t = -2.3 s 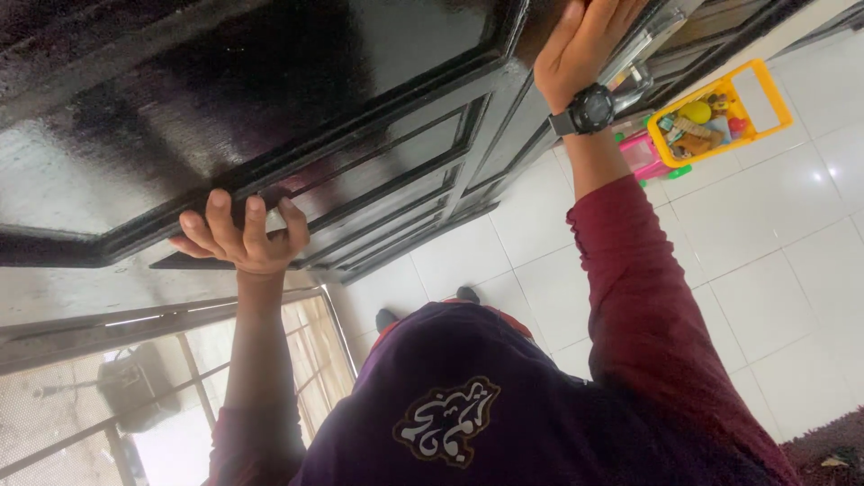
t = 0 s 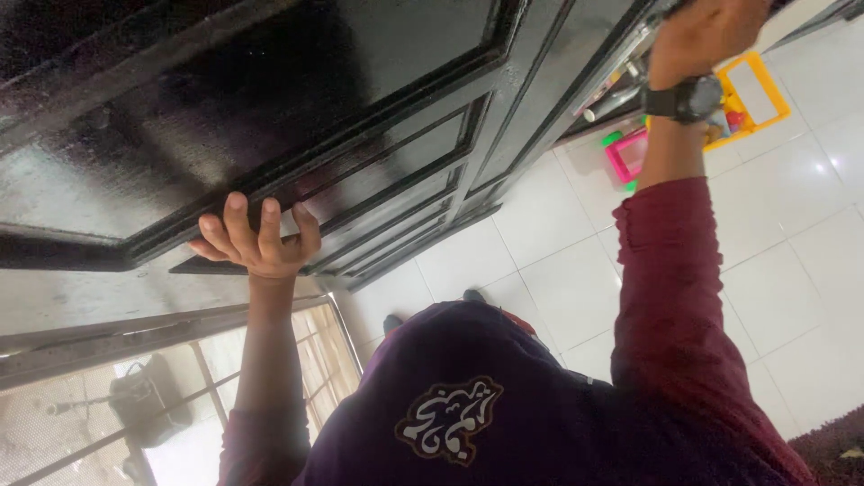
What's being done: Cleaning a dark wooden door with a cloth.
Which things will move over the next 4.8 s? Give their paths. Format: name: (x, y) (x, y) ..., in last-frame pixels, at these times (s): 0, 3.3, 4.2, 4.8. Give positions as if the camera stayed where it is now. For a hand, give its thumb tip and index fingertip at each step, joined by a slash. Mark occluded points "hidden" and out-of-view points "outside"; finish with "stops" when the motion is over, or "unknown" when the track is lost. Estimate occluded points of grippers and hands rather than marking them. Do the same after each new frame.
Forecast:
left hand: (294, 207)/(267, 199) (306, 209)/(288, 202) (312, 209)/(296, 202) (307, 212)/(287, 205)

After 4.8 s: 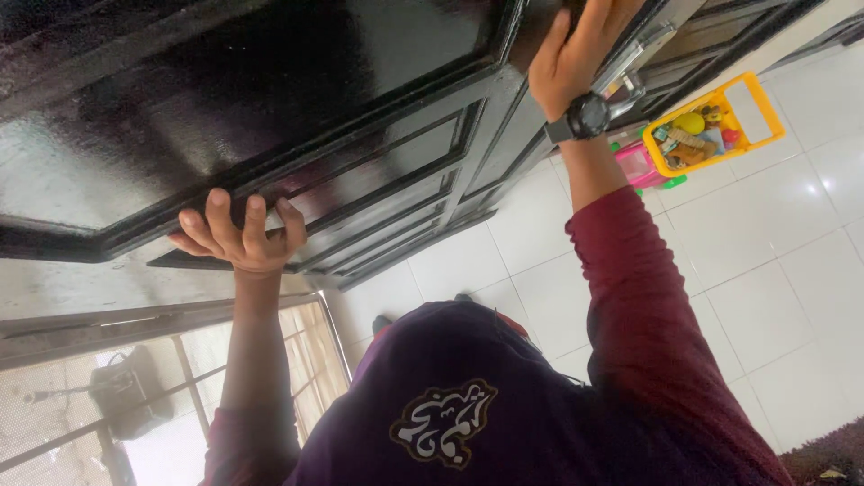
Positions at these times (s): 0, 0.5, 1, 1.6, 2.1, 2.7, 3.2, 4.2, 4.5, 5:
black cleaning cloth: (574, 14) (578, 23) (576, 30) (583, 12) (586, 11) (588, 20) (546, 65) (606, 11) (556, 43) (563, 3)
left hand: (278, 204)/(253, 195) (281, 201)/(258, 193) (283, 201)/(258, 190) (285, 201)/(261, 188) (284, 200)/(259, 190) (288, 198)/(264, 188) (289, 196)/(263, 189) (292, 201)/(270, 189) stops
right hand: (560, 14)/outside (568, 22)/outside (546, 57)/(588, 16) (562, 19)/outside (570, 27)/outside (557, 48)/(609, 8) (544, 78)/(578, 46) (580, 20)/outside (544, 59)/(556, 44) (551, 2)/outside

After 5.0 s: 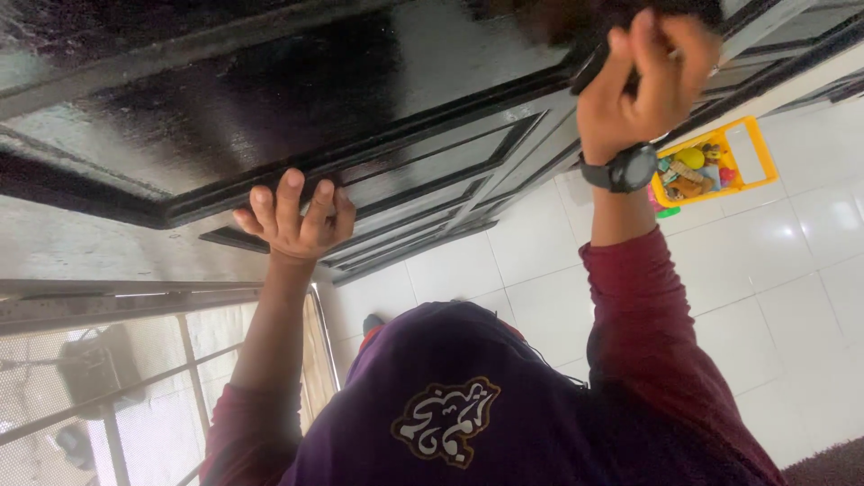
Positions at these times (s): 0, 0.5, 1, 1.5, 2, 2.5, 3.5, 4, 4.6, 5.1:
black cleaning cloth: (641, 27) (625, 47) (610, 65) (687, 51) (660, 32) (638, 51) (632, 60) (642, 45) (658, 49) (650, 38)

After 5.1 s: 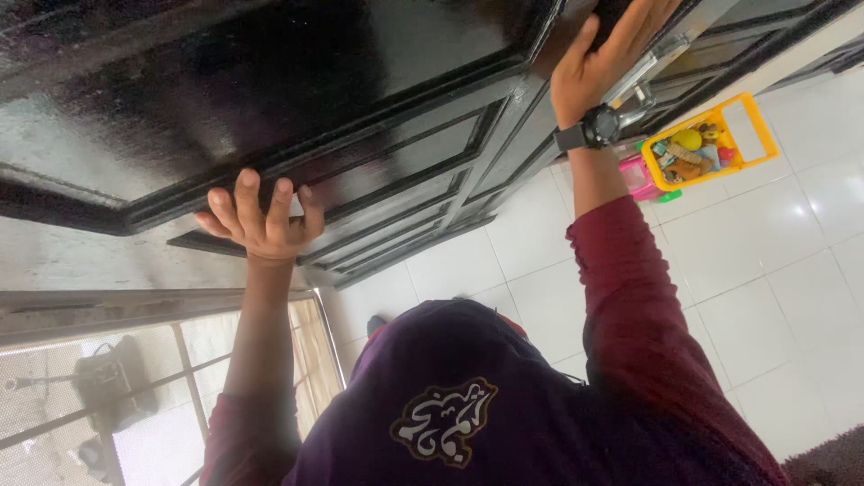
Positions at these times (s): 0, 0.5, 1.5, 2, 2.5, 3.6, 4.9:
black cleaning cloth: (612, 19) (611, 21) (598, 17) (598, 29) (596, 22) (598, 22) outside
left hand: (301, 186)/(281, 178) (301, 187)/(280, 179) (302, 188)/(284, 177) (300, 188)/(280, 178) (302, 192)/(282, 178) (302, 192)/(282, 177) (299, 166)/(291, 144)
right hand: (593, 15)/outside outside (597, 13)/outside (566, 63)/(585, 30) (580, 33)/outside (574, 63)/(617, 4) (535, 101)/outside

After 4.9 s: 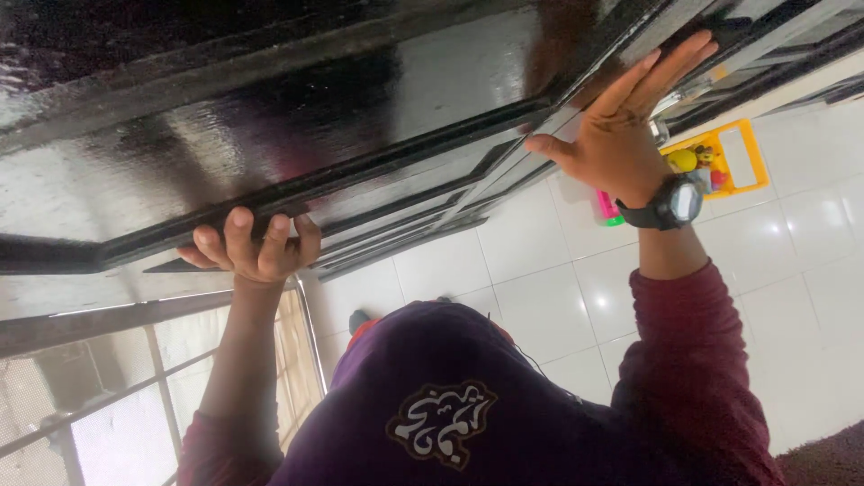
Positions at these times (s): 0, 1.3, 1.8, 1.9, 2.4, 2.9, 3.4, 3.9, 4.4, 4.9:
black cleaning cloth: (682, 47) (623, 84) (636, 66) (649, 63) (639, 69) (636, 78) (630, 73) (636, 77) (627, 71) (641, 81)
left hand: (301, 214)/(296, 203) (291, 228)/(273, 223) stops
right hand: (550, 153)/(655, 70) (572, 119)/(646, 66) (623, 72)/(669, 39) (636, 55)/(681, 19) (633, 64)/(666, 32) (609, 90)/(655, 65) (619, 73)/(663, 45) (603, 99)/(639, 74) (620, 73)/(653, 40) (592, 113)/(624, 87)

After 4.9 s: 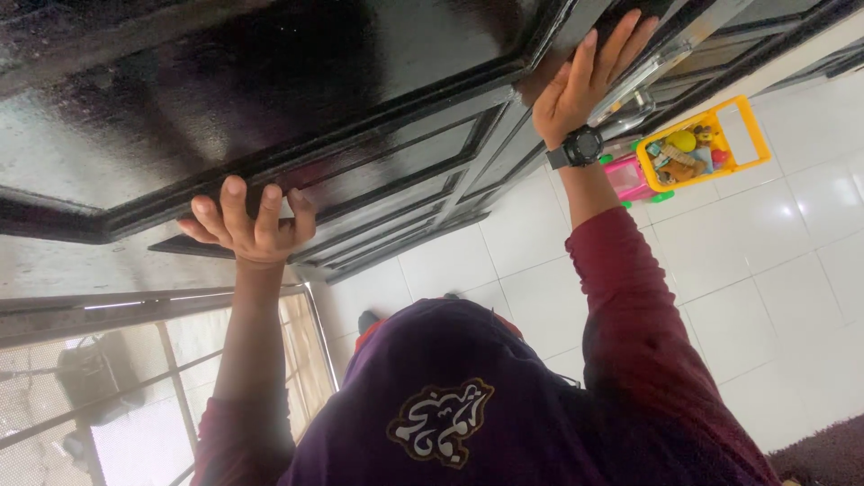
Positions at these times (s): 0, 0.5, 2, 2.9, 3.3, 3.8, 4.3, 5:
black cleaning cloth: (614, 26) (602, 21) (609, 28) (600, 13) (601, 14) (601, 32) (599, 19) (594, 28)
right hand: (571, 66)/(597, 31) (593, 26)/outside (562, 71)/(585, 41) (589, 16)/outside (591, 16)/outside (557, 74)/(580, 47) (587, 25)/outside (580, 38)/(614, 5)

